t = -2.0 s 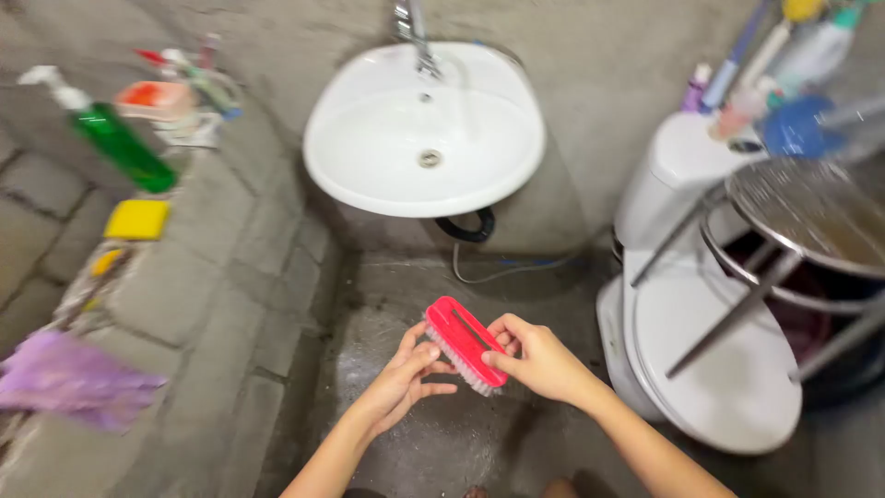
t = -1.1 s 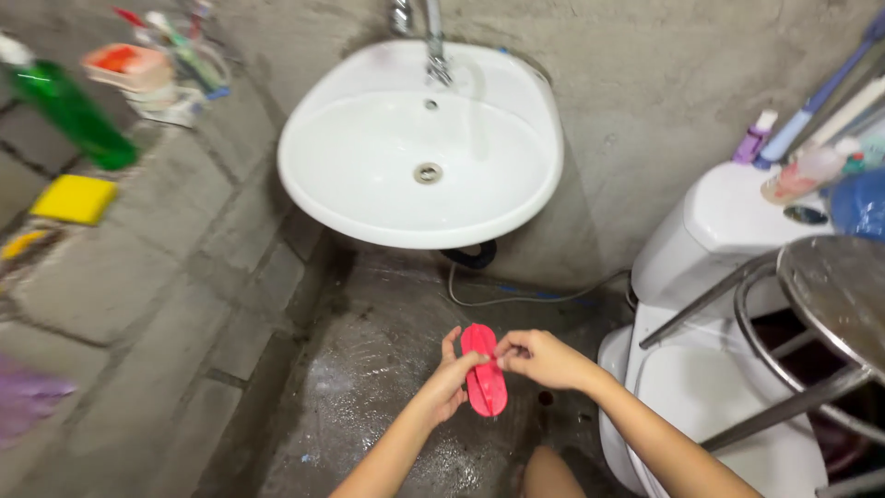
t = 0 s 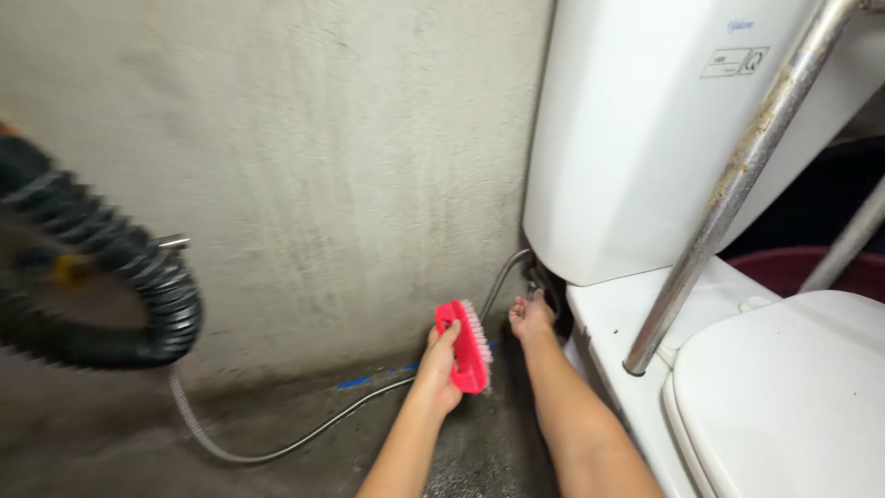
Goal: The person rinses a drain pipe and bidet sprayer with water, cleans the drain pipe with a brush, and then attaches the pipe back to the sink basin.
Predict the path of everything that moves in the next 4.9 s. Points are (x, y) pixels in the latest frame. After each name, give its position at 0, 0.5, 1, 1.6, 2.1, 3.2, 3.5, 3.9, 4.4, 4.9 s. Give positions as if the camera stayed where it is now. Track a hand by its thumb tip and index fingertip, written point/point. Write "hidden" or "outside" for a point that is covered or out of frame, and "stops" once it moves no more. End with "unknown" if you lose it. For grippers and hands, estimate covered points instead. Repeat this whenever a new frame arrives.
red scrub brush: (463, 347) (442, 351) (260, 405) outside outside outside outside outside outside outside
chrome bidet sprayer: (169, 249) (169, 249) (195, 240) (225, 229) (144, 494) outside outside outside outside outside
left hand: (455, 322)/(459, 316) (440, 323)/(442, 316) (265, 368)/(272, 356) (138, 464)/(155, 445) outside outside outside outside outside outside
right hand: (540, 289)/(527, 294) (537, 271)/(534, 274) (276, 289)/(268, 286) (223, 265)/(211, 265) (156, 489)/outside outside outside outside outside outside

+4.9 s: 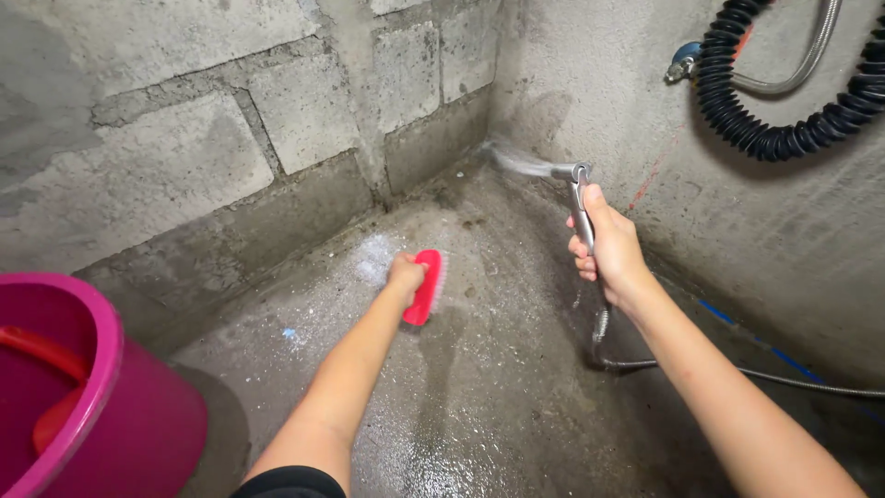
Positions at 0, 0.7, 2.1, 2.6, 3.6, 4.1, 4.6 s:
red scrub brush: (425, 288) (456, 287) (475, 324) hidden hidden hidden hidden
chrome bidet sprayer: (581, 205) (638, 243) (791, 240) outside outside outside (794, 378)
left hand: (427, 265)/(421, 259) (460, 268)/(455, 263) (712, 242)/(732, 251) (805, 325)/(801, 336) outside (843, 329)/(854, 361) (770, 339)/(764, 344)
right hand: (595, 187)/(573, 226) (655, 225)/(643, 269) (800, 231)/(749, 248) (795, 294)/(794, 297) outside (880, 353)/(837, 345) (751, 413)/(766, 401)

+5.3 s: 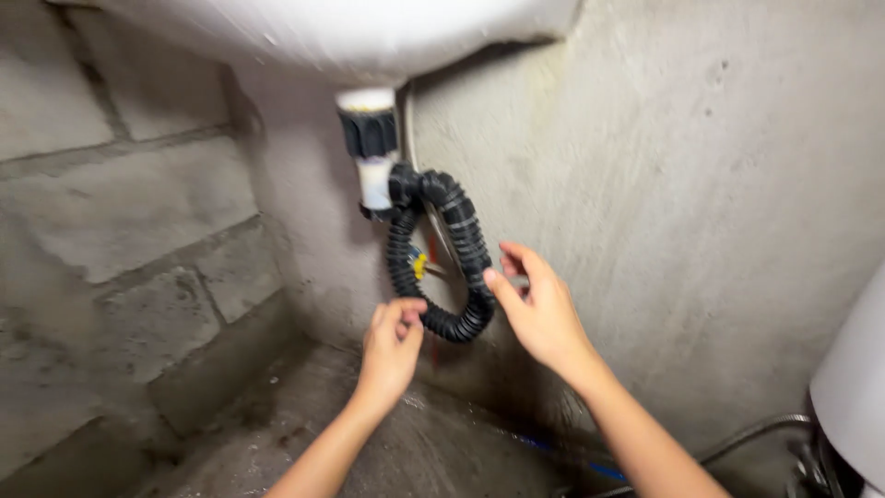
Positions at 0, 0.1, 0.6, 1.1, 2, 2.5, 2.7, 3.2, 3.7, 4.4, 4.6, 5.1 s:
black corrugated drain pipe with white trap: (437, 252) (437, 252) (461, 259) (473, 263) (468, 263) (474, 274) (464, 291) (455, 329) (449, 351) (447, 390) (449, 395) (453, 409)
small white plastic cap: hidden hidden hidden hidden hidden hidden (394, 212) (439, 271) (467, 353) (529, 488) stops
left hand: (419, 325)/(423, 307) (397, 279)/(390, 255) (401, 224)/(372, 182) (409, 219)/(395, 169) (391, 167)/(391, 175) (399, 182)/(403, 187) (401, 218)/(405, 215) (408, 341)/(403, 328) (452, 399)/(440, 404) (456, 434)/(446, 422) (451, 451)/(450, 433) (460, 484)/(470, 466)
right hand: (490, 275)/(503, 247) (451, 234)/(467, 201) (406, 210)/(419, 170) (414, 218)/(427, 173) (410, 219)/(418, 184) (426, 223)/(430, 190) (420, 264)/(426, 222) (449, 327)/(461, 285) (461, 411)/(485, 370) (462, 450)/(494, 450) (470, 454)/(481, 456) (490, 476)/(488, 476)

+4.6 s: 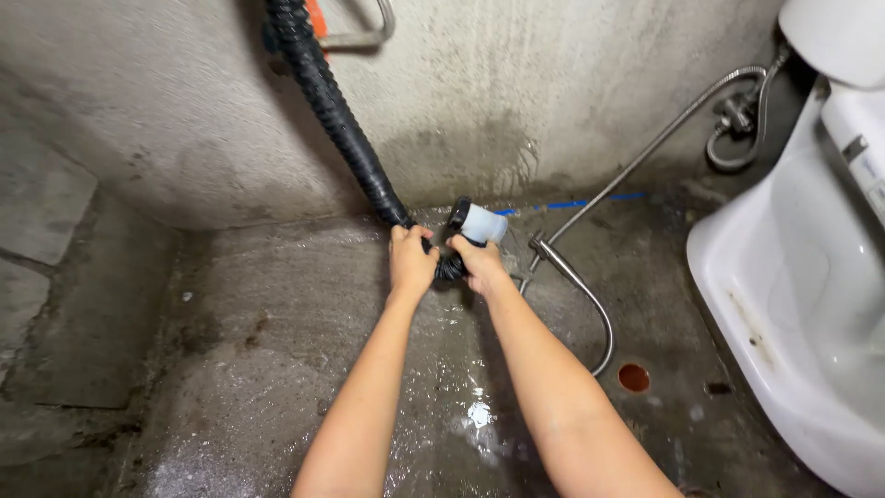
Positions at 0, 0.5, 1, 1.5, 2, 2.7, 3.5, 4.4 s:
black corrugated drain pipe with white trap: (391, 208) (404, 218) (387, 221) (349, 225) (355, 215) (335, 164) (279, 204) (326, 233)
small white plastic cap: (517, 238) (517, 238) (517, 238) (517, 238) (484, 275) (486, 281) stops
left hand: (438, 248)/(428, 234) (457, 269)/(458, 251) (452, 278)/(462, 257) (413, 277)/(423, 263) (410, 278)/(423, 264) (334, 149)/(317, 115) outside (371, 288)/(376, 277)
right hand: (452, 242)/(459, 238) (475, 249)/(472, 250) (479, 274)/(459, 284) (498, 324)/(498, 326) (485, 274)/(491, 261) (386, 174)/(394, 161) (368, 50)/(362, 35) (494, 243)/(492, 236)

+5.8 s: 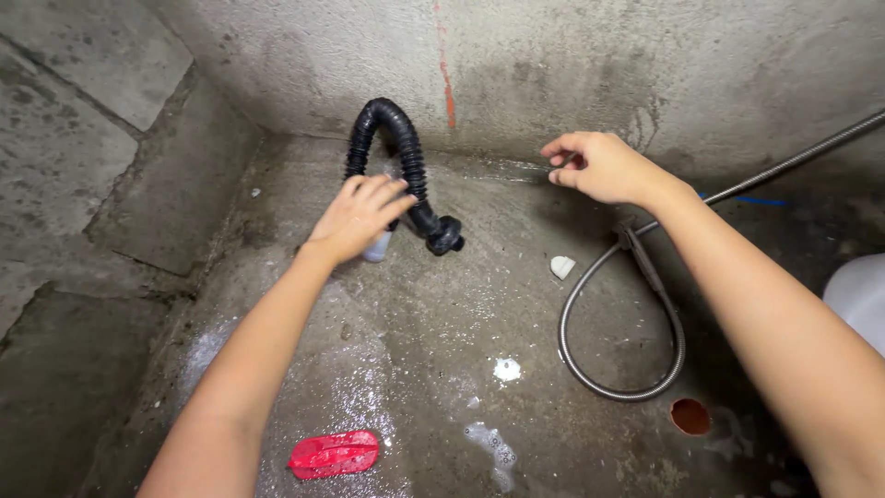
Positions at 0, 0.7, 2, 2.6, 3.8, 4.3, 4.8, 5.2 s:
chrome bidet sprayer: (640, 256) (640, 256) (635, 230) (532, 275) (489, 268) (497, 283) (497, 316) (475, 318)
black corrugated drain pipe with white trap: (390, 159) (390, 159) (390, 159) (391, 156) (395, 163) (389, 159) (364, 172) (352, 166)
left hand: (375, 222)/(403, 196) (509, 224)/(519, 195) (643, 190)/(642, 186) (442, 220)/(454, 200) (424, 207)/(428, 197) (438, 209)/(426, 210) (378, 205)/(382, 203) (346, 208)/(350, 202)
right hand: (557, 176)/(545, 155) (781, 184)/(782, 197) (625, 246)/(657, 224) (540, 293)/(529, 264) (483, 276)/(469, 260) (497, 299)/(483, 280) (510, 334)/(490, 306) (489, 335)/(465, 312)

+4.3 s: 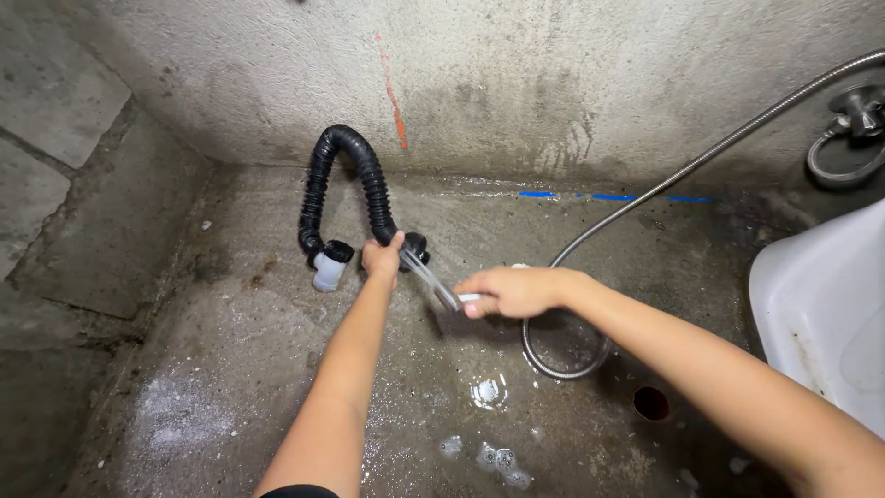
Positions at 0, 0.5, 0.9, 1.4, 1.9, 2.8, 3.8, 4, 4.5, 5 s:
chrome bidet sprayer: (465, 299) (468, 331) (446, 336) (438, 336) (434, 336) (430, 335) (429, 336) (426, 335) (421, 332) (419, 330)
black corrugated drain pipe with white trap: (353, 191) (328, 205) (316, 200) (322, 204) (328, 209) (342, 219) (347, 220) stops
left hand: (404, 235)/(392, 237) (344, 234)/(348, 233) (312, 239)/(316, 233) (326, 245)/(317, 235) (334, 250)/(323, 240) (349, 255)/(335, 242) (352, 258)/(333, 246) (352, 259)/(332, 247) (354, 261)/(336, 247) (357, 261)/(341, 247)
right hand: (466, 311)/(451, 295) (481, 344)/(460, 319) (461, 347)/(437, 328) (453, 346)/(430, 327) (451, 344)/(428, 327) (447, 346)/(428, 327) (444, 344)/(425, 326) (441, 335)/(423, 324) (438, 327)/(422, 319) (435, 325)/(419, 317)

